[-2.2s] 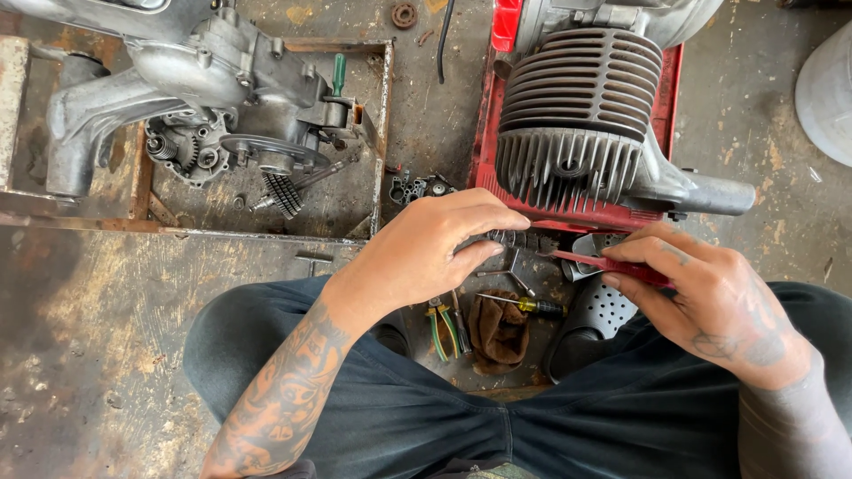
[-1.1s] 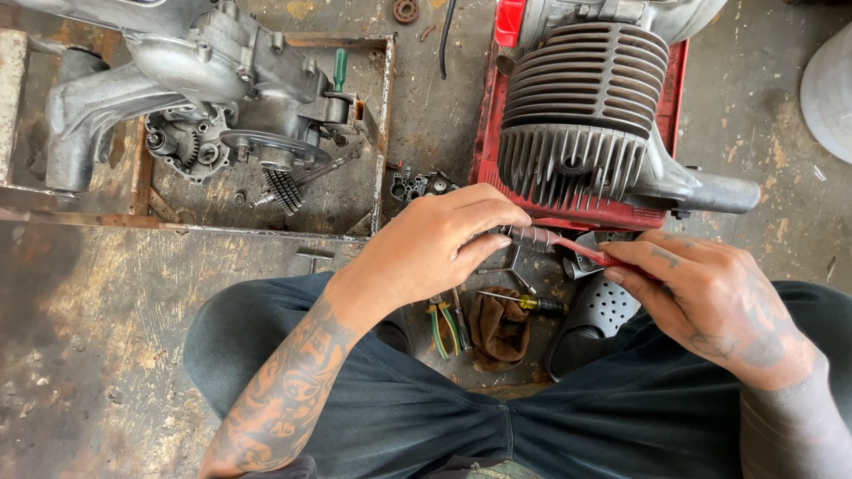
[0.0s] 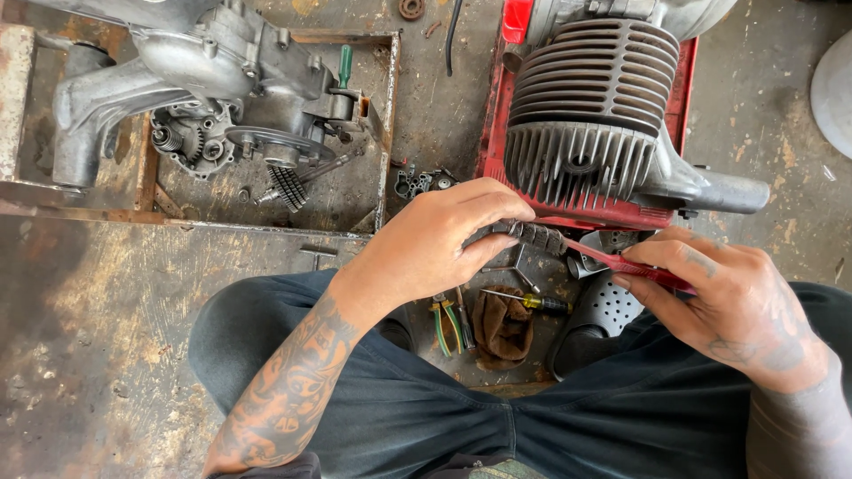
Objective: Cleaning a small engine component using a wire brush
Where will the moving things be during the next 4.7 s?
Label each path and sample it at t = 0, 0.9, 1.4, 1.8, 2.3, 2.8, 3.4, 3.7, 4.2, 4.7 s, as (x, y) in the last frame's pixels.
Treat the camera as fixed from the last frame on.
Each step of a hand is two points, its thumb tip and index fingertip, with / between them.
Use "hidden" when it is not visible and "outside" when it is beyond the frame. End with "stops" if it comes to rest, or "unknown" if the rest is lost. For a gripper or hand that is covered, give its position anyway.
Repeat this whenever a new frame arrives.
small metal coil spring: (526, 233) (538, 228) (541, 223) (543, 219) (545, 221) (542, 229) stops
left hand: (505, 245)/(524, 221) (540, 271)/(542, 217) (545, 253)/(546, 217) (547, 251)/(554, 221) (544, 253)/(552, 216) (545, 263)/(548, 214) (543, 262)/(548, 222) (544, 265)/(551, 231) (544, 265)/(558, 216) (549, 265)/(557, 226)
right hand: (628, 287)/(633, 253) (629, 270)/(638, 237) (619, 267)/(635, 241) (624, 263)/(631, 234) (624, 264)/(633, 235) (618, 270)/(637, 246) (616, 281)/(639, 253) (616, 286)/(633, 258) (617, 281)/(636, 255) (616, 285)/(629, 259)

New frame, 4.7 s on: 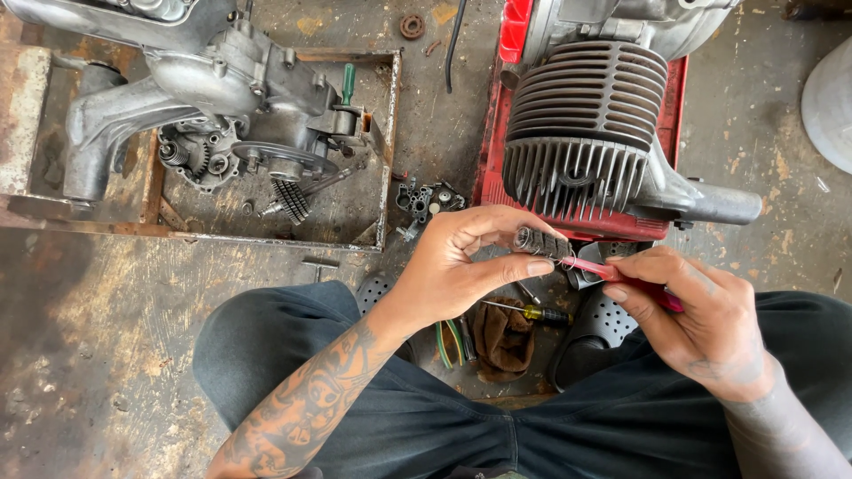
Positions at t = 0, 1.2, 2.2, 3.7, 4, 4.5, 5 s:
red-handled brush: (603, 271) (608, 267) (597, 264) (584, 270) (584, 270) (581, 271) (572, 293)
left hand: (544, 277)/(552, 240) (540, 272)/(548, 228) (538, 261)/(549, 225) (554, 282)/(557, 247) (554, 277)/(559, 250) (558, 283)/(567, 259) (564, 292)/(579, 268)
right hand: (611, 296)/(623, 271) (614, 291)/(634, 267) (606, 288)/(618, 265) (592, 293)/(601, 267) (595, 292)/(603, 269) (600, 288)/(591, 275) (587, 296)/(577, 328)

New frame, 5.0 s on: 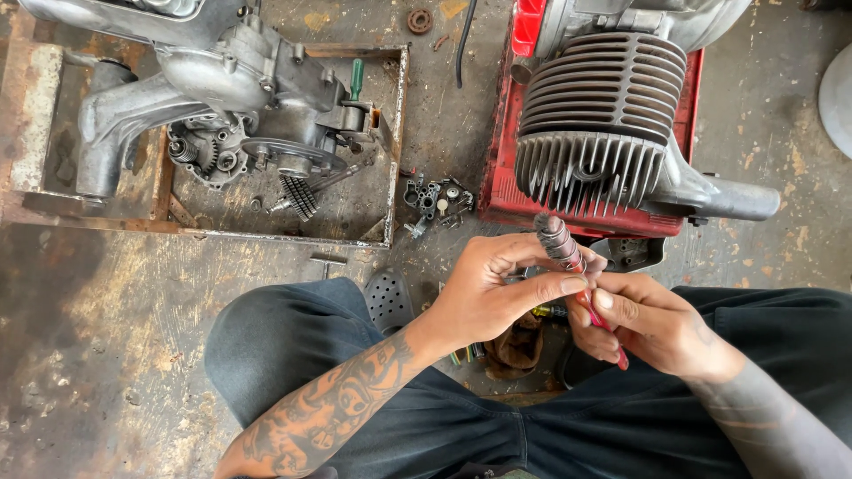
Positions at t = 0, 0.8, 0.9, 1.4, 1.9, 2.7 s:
red-handled brush: (583, 290) (564, 256) (566, 256) (575, 255) (579, 271) (584, 265)
small metal coil spring: (558, 243) (520, 212) (521, 210) (529, 207) (532, 221) (543, 217)
left hand: (575, 288)/(590, 265) (551, 248)/(558, 223) (553, 247)/(557, 221) (540, 246)/(549, 199) (532, 249)/(552, 213) (547, 251)/(557, 223)
right hand: (599, 293)/(588, 325) (585, 286)/(587, 267) (587, 287)/(589, 265) (603, 291)/(594, 276) (614, 294)/(592, 301) (595, 302)/(607, 268)

